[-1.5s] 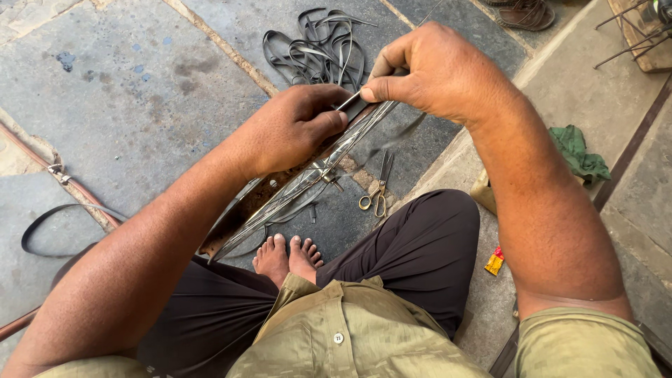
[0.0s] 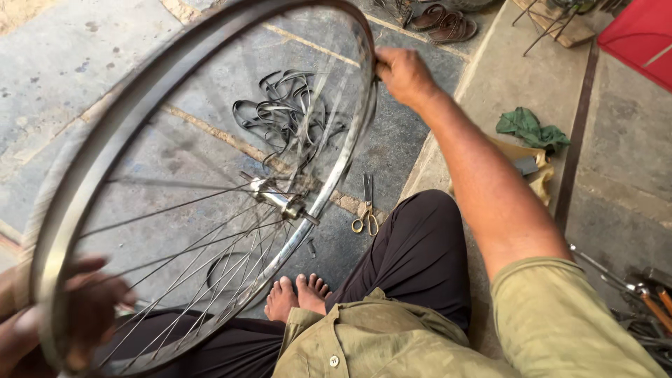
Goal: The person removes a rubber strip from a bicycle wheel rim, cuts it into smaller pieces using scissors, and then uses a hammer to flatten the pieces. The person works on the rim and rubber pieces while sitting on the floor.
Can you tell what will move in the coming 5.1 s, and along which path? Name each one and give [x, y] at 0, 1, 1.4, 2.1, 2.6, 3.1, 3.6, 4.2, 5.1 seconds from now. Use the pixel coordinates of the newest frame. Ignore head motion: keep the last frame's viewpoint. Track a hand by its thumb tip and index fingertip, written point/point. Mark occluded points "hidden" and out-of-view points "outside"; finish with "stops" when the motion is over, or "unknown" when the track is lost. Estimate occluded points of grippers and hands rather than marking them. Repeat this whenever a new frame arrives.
spoked metal bicycle wheel: [247, 189] [159, 180] [182, 175] [199, 167] [196, 176] [189, 181] [192, 185] [190, 186] [179, 180]
long black rubber rim strip: [158, 68] [222, 331] [226, 234] [262, 203] [248, 196] [237, 183] [233, 180] [230, 178] [258, 200]
left hand: [138, 278]/[163, 254] [13, 268]/[36, 245] [109, 146]/[127, 141] [197, 145]/[193, 142] [198, 149]/[202, 147] [196, 149]/[202, 146] [204, 154]/[211, 153] [203, 156]/[210, 154] [169, 156]/[179, 157]
right hand: [373, 64]/[367, 63] [261, 267]/[254, 273] [271, 257]/[266, 267] [259, 197]/[261, 201] [239, 189]/[233, 173] [235, 188]/[224, 164] [233, 187]/[221, 159] [231, 191]/[226, 176] [273, 175]/[279, 170]

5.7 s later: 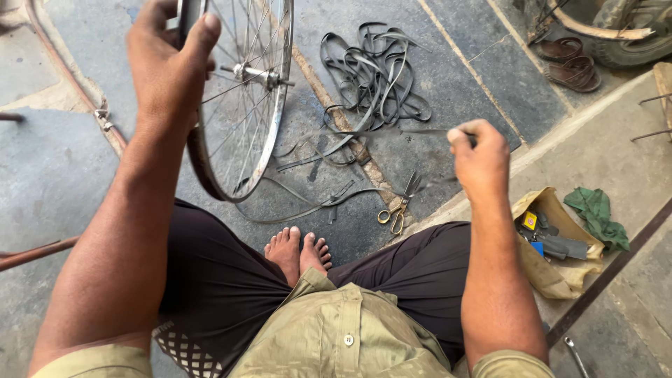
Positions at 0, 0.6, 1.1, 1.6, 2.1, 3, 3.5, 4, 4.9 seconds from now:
spoked metal bicycle wheel: [250, 73] [182, 102] [138, 142] stops
long black rubber rim strip: [383, 133] [370, 190] [370, 162] [390, 176] [382, 177] [385, 177] [395, 176] [380, 194] [373, 195]
spare dark gray rubber strip: hidden [347, 78] [347, 78] [347, 78] [347, 78] [347, 78] [310, 106] [348, 132] [271, 123]
left hand: [204, 24]/[195, 14] [180, 144]/[155, 120] [328, 179]/[330, 145] [377, 175]/[379, 181] [376, 180]/[378, 174] [378, 185]/[384, 178] [334, 188]/[329, 190] [373, 34]/[381, 28] [290, 177]/[288, 178]
right hand: [452, 136]/[454, 135] [439, 165]/[437, 166] [398, 158]/[396, 158] [398, 167]/[401, 159] [386, 178]/[390, 168] [392, 177]/[392, 176] [460, 181]/[459, 179] [424, 199]/[422, 188] [415, 198]/[415, 193]

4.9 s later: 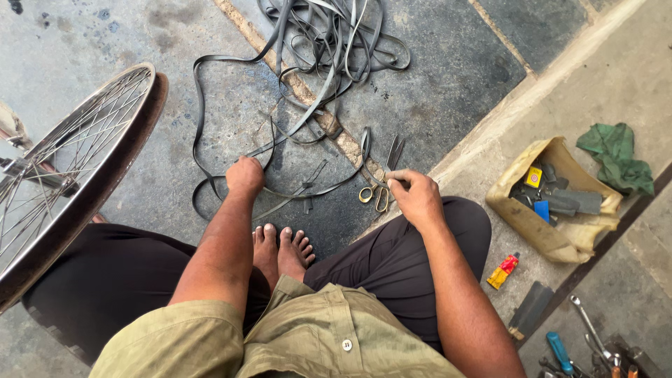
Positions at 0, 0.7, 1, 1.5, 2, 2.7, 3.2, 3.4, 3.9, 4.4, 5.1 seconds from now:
spoked metal bicycle wheel: [44, 178] [44, 178] [44, 178] [44, 178] [44, 178] [44, 178] [38, 184] [1, 165] [229, 141] [276, 157] [288, 165]
long black rubber rim strip: [341, 184] [345, 174] [341, 180] [342, 181] [333, 189] [331, 192] [315, 200] [315, 200] [314, 213] [401, 174] [336, 99]
spare dark gray rubber strip: [202, 121] [235, 100] [234, 98] outside hidden hidden hidden hidden hidden hidden hidden
left hand: [254, 167]/[253, 167] [301, 111]/[294, 90] [301, 124]/[302, 127] outside [373, 181]/[372, 173] [241, 153]/[246, 124] [102, 150]/[107, 149] outside [144, 82]/[125, 58] [313, 120]/[302, 98] [292, 156]/[314, 121]
right hand: [390, 181]/[390, 174] [390, 182]/[390, 179] [390, 187]/[391, 185] [385, 166]/[382, 163] [367, 162]/[365, 157] [372, 158]/[370, 154] [376, 164]/[372, 160] [373, 165]/[368, 162] [361, 171]/[359, 164] [458, 98]/[452, 95] [371, 86]/[373, 87]

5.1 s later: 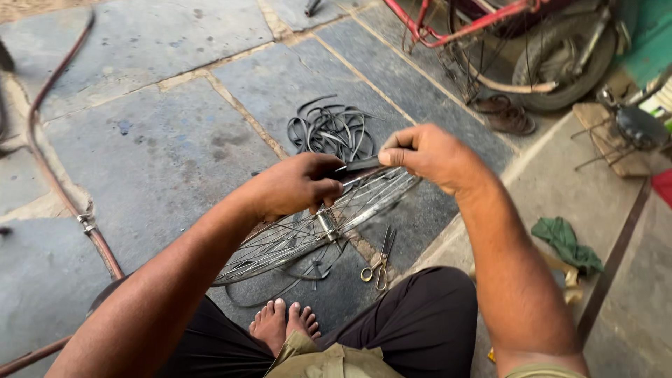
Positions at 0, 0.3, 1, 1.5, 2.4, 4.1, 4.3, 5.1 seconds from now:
spoked metal bicycle wheel: [323, 215] [328, 219] [322, 222] [321, 217] [326, 193] [208, 148] [210, 143] [236, 162]
long black rubber rim strip: [362, 165] [361, 168] [371, 168] [383, 157] [369, 94] [298, 252] [281, 263] [254, 249]
left hand: [340, 190]/[349, 177] [338, 176]/[355, 178] [365, 174]/[366, 169] [355, 171]/[358, 184] [244, 175]/[271, 190] [304, 300]/[287, 297] [64, 263]/[87, 260] [216, 162]/[229, 169]
right hand: [380, 159]/[380, 162] [380, 164]/[381, 166] [389, 168]/[395, 167] [428, 147]/[425, 139] [474, 87]/[472, 85] [293, 229]/[289, 225] [277, 243]/[272, 245] [264, 272]/[255, 278]

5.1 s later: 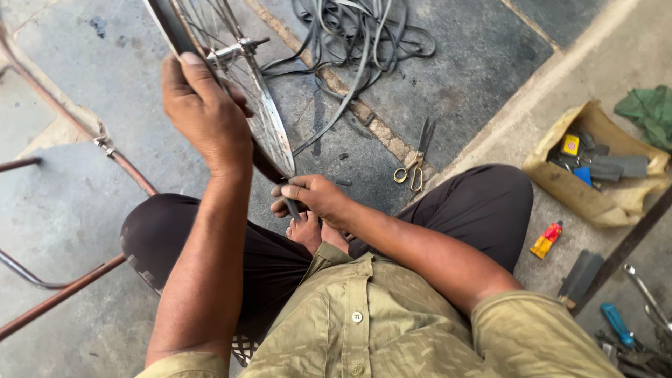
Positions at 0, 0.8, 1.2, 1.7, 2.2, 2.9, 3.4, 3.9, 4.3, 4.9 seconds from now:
spoked metal bicycle wheel: [229, 58] [229, 64] [225, 62] [235, 62] [236, 61] [235, 63] [233, 63] [229, 62] [230, 51] [236, 46]
long black rubber rim strip: [268, 168] [266, 119] [259, 117] [263, 109] [267, 113] [260, 106] [259, 107] [255, 104] [252, 82] [256, 84]
left hand: [188, 62]/[211, 71] [214, 48]/[229, 59] [208, 40]/[225, 51] [220, 39]/[233, 51] [225, 40]/[238, 52] [230, 51]/[244, 59] [213, 46]/[208, 34] [204, 33]/[208, 36] [251, 89]/[246, 72] [262, 90]/[256, 66]
right hand: [286, 188]/[278, 194] [299, 174]/[302, 173] [295, 176]/[291, 168] [293, 170]/[282, 143] [295, 169]/[293, 161] [282, 147]/[278, 142] [273, 136]/[273, 134] [268, 131]/[268, 129] [268, 121]/[270, 117] [273, 115]/[272, 111]

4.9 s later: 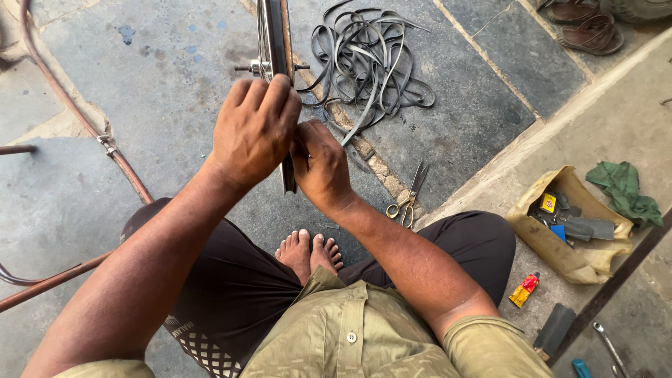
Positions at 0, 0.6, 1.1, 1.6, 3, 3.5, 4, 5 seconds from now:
spoked metal bicycle wheel: [273, 76] [247, 63] [219, 56] [191, 57] [528, 75] outside [660, 140] [647, 142]
long black rubber rim strip: [284, 110] [308, 189] [362, 163] [425, 125] [428, 160] [436, 155] [436, 155] [424, 163]
left hand: [289, 116]/[288, 95] [232, 80]/[222, 54] [182, 76]/[163, 51] [167, 81]/[156, 64] [396, 234]/[403, 227] [604, 218]/[619, 223] [591, 195]/[592, 197] [381, 156]/[386, 144]
right hand: [293, 139]/[293, 136] [334, 186]/[334, 185] [387, 192]/[389, 187] [447, 182]/[451, 177] [384, 196]/[386, 191] [391, 186]/[390, 179] [396, 190]/[395, 182] [459, 171]/[458, 163]

